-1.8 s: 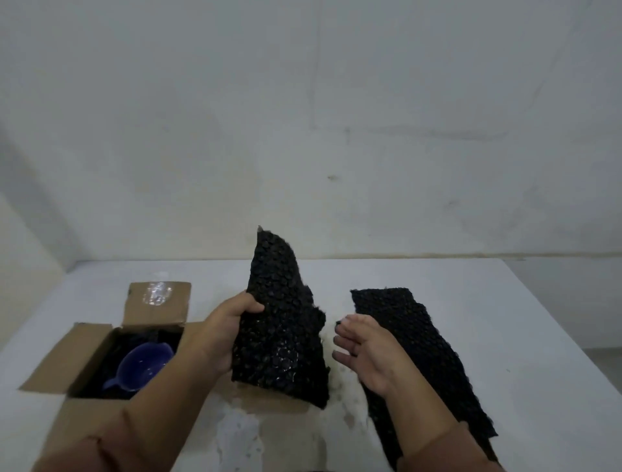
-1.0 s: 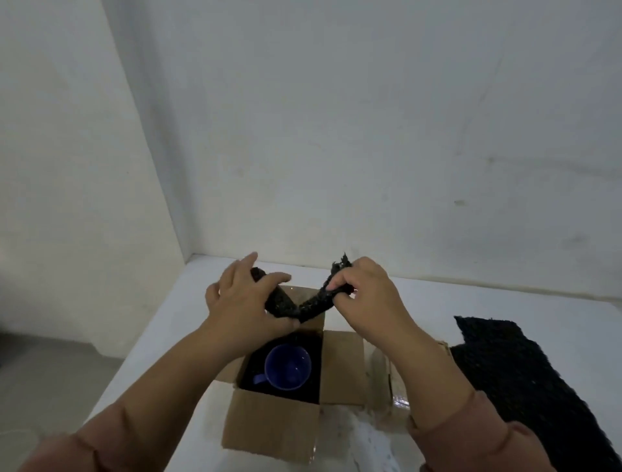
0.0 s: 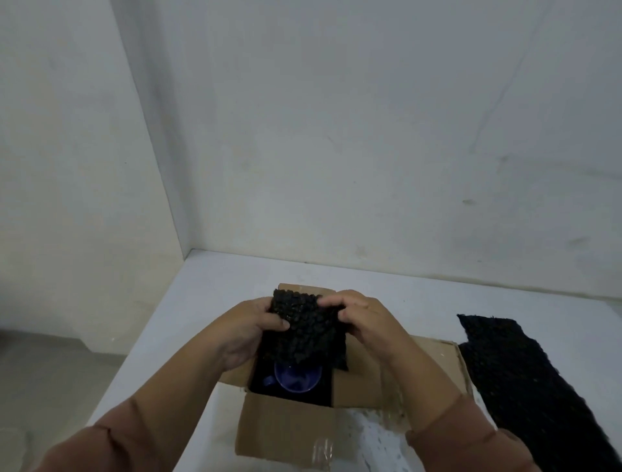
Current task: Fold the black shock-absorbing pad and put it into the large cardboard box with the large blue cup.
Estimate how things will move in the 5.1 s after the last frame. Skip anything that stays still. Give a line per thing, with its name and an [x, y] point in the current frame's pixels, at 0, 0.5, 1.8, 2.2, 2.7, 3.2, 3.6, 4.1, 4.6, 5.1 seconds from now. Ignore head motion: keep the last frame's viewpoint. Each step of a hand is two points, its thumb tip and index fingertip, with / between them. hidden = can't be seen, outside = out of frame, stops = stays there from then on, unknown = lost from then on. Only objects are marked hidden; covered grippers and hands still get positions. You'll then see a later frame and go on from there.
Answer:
small black bubble-wrap pad: [307, 328] [316, 330] [327, 340] [322, 336] [321, 337] [313, 333] [313, 332] [319, 333] [326, 330] [313, 334]
large cardboard box: [292, 399] [292, 399] [292, 399] [303, 391] [308, 391] [307, 387] [303, 385] [303, 384] [309, 389] [305, 392]
left hand: [292, 325]/[305, 307] [307, 325]/[303, 320] [314, 338]/[315, 334] [293, 372]/[299, 365] [308, 334]/[308, 320] [293, 328]/[305, 329] [302, 328]/[313, 314] [301, 324]/[315, 310] [328, 332]/[314, 316] [474, 361]/[490, 354]
right hand: [335, 313]/[313, 299] [343, 328]/[324, 321] [325, 362]/[320, 359] [326, 356]/[320, 348] [330, 352]/[326, 349] [322, 354]/[319, 339] [324, 353]/[321, 340] [334, 358]/[325, 352] [333, 361]/[328, 355] [502, 366]/[486, 354]

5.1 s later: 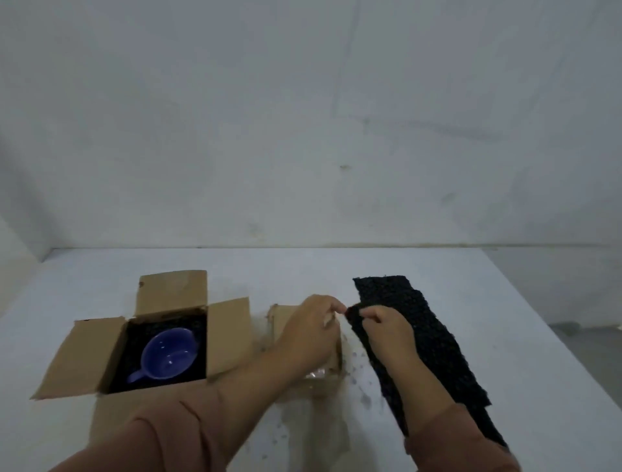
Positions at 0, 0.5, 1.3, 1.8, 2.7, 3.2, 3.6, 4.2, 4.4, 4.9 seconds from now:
wide black bubble-wrap pad: [428, 348] [413, 344] [341, 324] [250, 325] [166, 351] [164, 348] [169, 351] [168, 352] stops
left hand: [332, 320]/[346, 311] [395, 345]/[388, 350] [327, 287]/[329, 275] [129, 284]/[162, 280] [101, 317]/[112, 310] [122, 325]/[127, 318] [128, 357]/[122, 337] [141, 368]/[149, 334] [140, 369]/[154, 334] [127, 367]/[161, 325]
right hand: [368, 320]/[358, 311] [403, 371]/[395, 347] [389, 321]/[382, 293] [309, 291]/[291, 293] [200, 322]/[177, 315] [188, 296]/[182, 301] [192, 317]/[183, 309] [181, 352]/[176, 330] [186, 355]/[179, 330] [192, 352]/[177, 328]

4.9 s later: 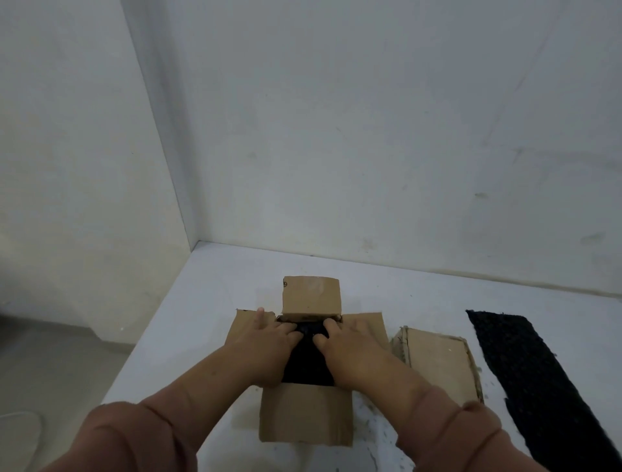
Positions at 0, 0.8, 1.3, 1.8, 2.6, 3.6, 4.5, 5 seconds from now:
long black bubble-wrap pad: [536, 387] [536, 387] [525, 406] [530, 414] [393, 293] [326, 334] [314, 348] [311, 350]
left hand: [276, 360]/[301, 326] [442, 348]/[461, 345] [544, 428]/[549, 431] [575, 391]/[561, 388] [402, 265]/[390, 247] [262, 273]/[284, 280] [295, 361]/[302, 320] [280, 357]/[290, 328]
right hand: [333, 358]/[317, 333] [498, 338]/[483, 330] [560, 441]/[551, 415] [579, 413]/[577, 406] [469, 261]/[486, 261] [385, 312]/[366, 310] [340, 325]/[332, 308] [338, 352]/[330, 331]

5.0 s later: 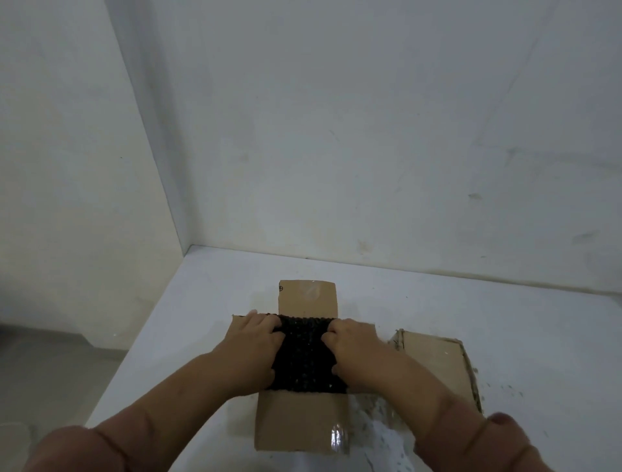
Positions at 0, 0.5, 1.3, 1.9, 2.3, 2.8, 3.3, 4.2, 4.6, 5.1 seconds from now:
long black bubble-wrap pad: [306, 355] [307, 358] [302, 356] [303, 368] [306, 362] [303, 356] [303, 356] hidden hidden hidden
large cardboard box: [303, 395] [303, 395] [303, 395] [303, 395] [303, 395] [301, 382] [302, 387] [304, 365] stops
left hand: [275, 364]/[285, 333] [277, 360]/[285, 344] [270, 361]/[276, 335] [288, 365]/[302, 328] [287, 359]/[302, 335] [237, 338]/[226, 308] [272, 340]/[270, 326] [266, 361]/[260, 372] [275, 353]/[269, 332] [271, 355]/[273, 315]
right hand: [333, 357]/[325, 335] [331, 370]/[322, 340] [329, 361]/[322, 322] [317, 355]/[311, 318] [324, 359]/[310, 321] [353, 352]/[359, 318] [331, 349]/[334, 327] [339, 379]/[342, 380] [332, 358]/[342, 343] [335, 340]/[319, 328]

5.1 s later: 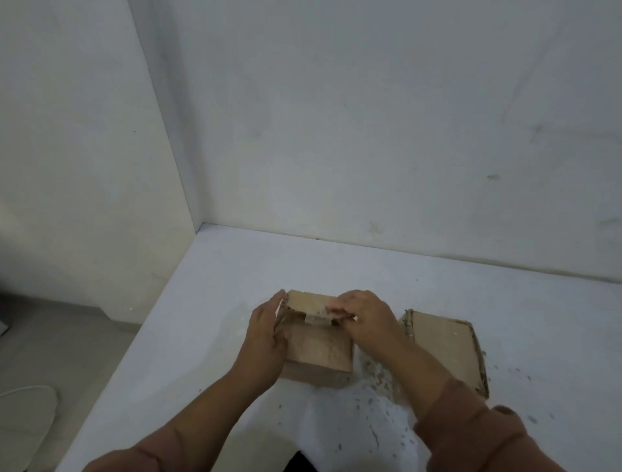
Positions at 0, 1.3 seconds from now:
left hand: [281, 329]/[283, 290] [292, 339]/[305, 332]
right hand: [344, 317]/[328, 305] [333, 350]/[325, 323]

